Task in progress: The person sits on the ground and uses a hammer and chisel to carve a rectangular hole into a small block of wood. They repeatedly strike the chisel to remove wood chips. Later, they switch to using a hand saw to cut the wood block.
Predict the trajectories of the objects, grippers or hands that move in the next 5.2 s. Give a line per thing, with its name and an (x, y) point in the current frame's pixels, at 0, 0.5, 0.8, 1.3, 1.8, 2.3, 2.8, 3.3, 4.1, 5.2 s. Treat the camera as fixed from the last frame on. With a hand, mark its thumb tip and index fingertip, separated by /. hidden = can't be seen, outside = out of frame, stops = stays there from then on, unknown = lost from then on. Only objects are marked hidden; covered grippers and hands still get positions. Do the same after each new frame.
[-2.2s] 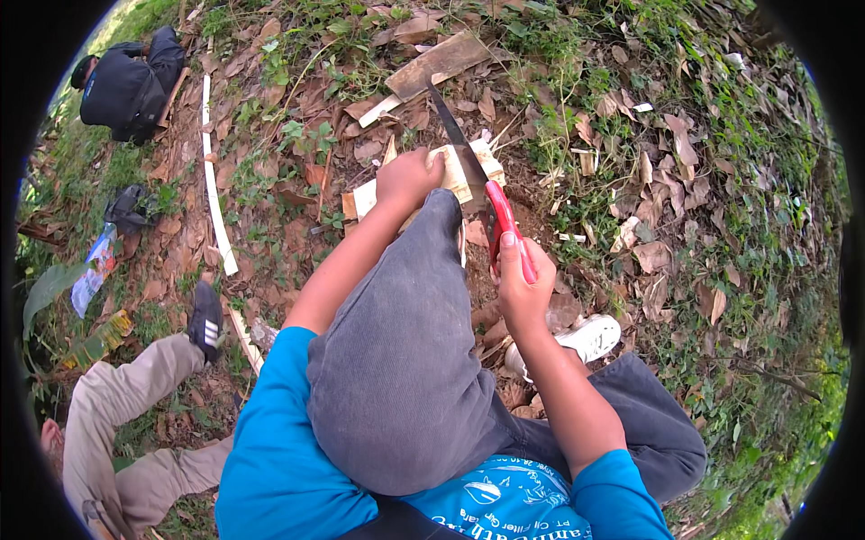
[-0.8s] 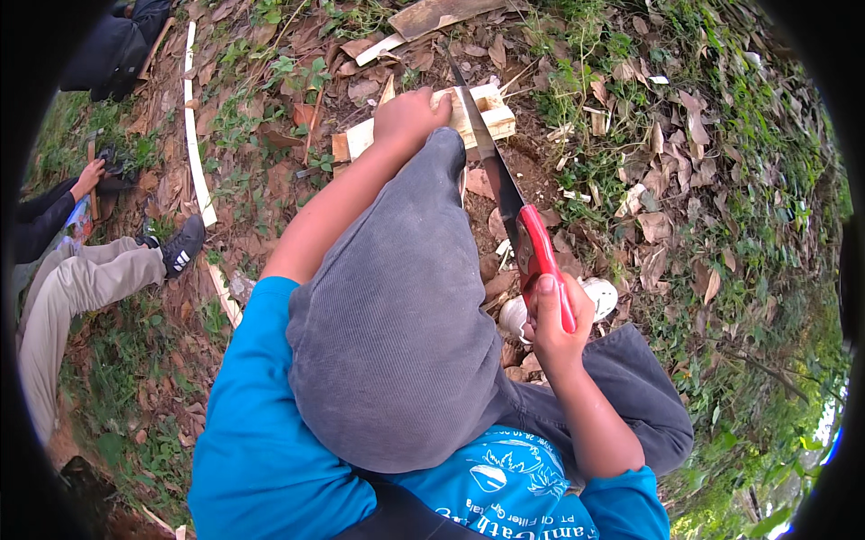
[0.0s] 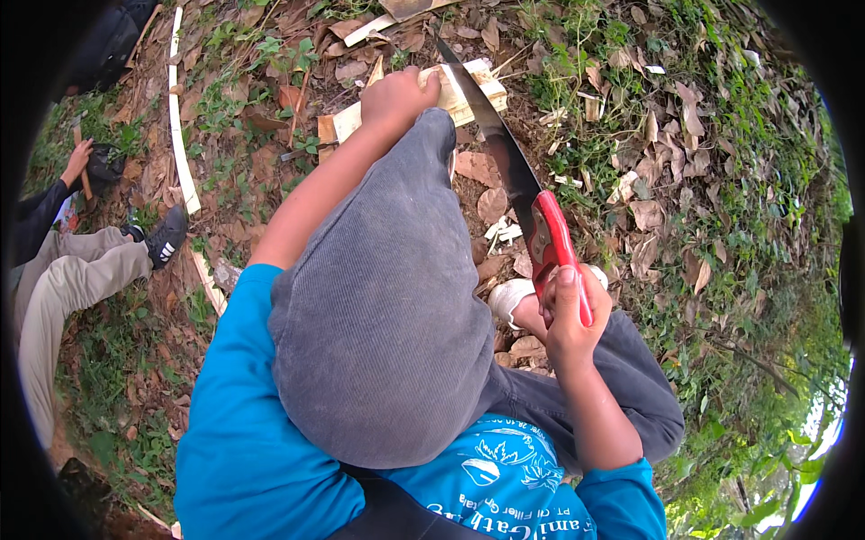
hand saw with red handle: (527, 192) (484, 116) (516, 196) (491, 105) (532, 199) (487, 124) (477, 112) (482, 111) (491, 113) (505, 145)
right hand: (569, 262)/(552, 294) (502, 167)/(500, 194) (538, 272)/(532, 283) (518, 147)/(510, 179) (572, 264)/(562, 291) (517, 182)/(517, 216) (500, 161)/(507, 205) (500, 164)/(502, 196) (520, 173)/(513, 205) (528, 206)/(526, 237)

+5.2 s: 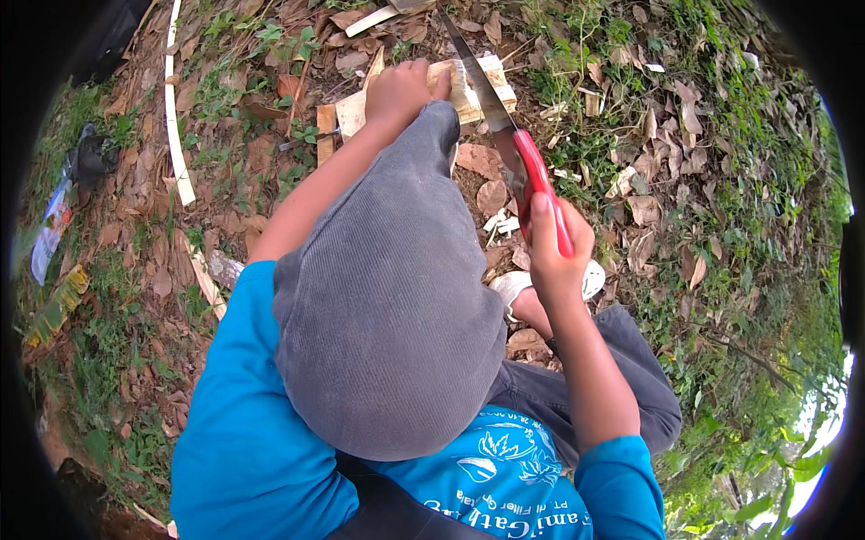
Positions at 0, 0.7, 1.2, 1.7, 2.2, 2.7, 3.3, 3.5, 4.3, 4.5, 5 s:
hand saw with red handle: (511, 138) (489, 85) (511, 161) (531, 205) (519, 149) (513, 152) (535, 212) (504, 126) (516, 200) (564, 195) (537, 190)
right hand: (533, 198)/(530, 229) (501, 125)/(504, 156) (531, 221)/(526, 240) (553, 287)/(544, 297) (544, 215)/(533, 240) (530, 221)/(529, 248) (563, 293)/(548, 305) (521, 183)/(522, 216) (531, 279)/(529, 300) (616, 281)/(595, 308) (566, 267)/(552, 285)

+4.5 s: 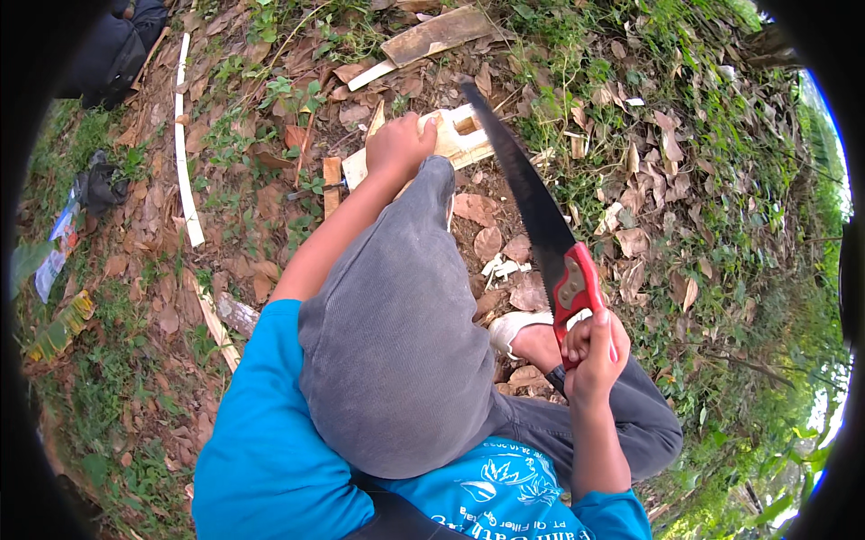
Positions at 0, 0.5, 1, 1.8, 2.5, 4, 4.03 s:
hand saw with red handle: (551, 236) (526, 233) (497, 168) (472, 183) (484, 191) (504, 175) (502, 174)
right hand: (604, 309)/(586, 336) (556, 301)/(545, 319) (516, 220)/(522, 249) (477, 253)/(493, 260) (491, 258)/(499, 265) (528, 237)/(520, 258) (527, 238)/(520, 259)

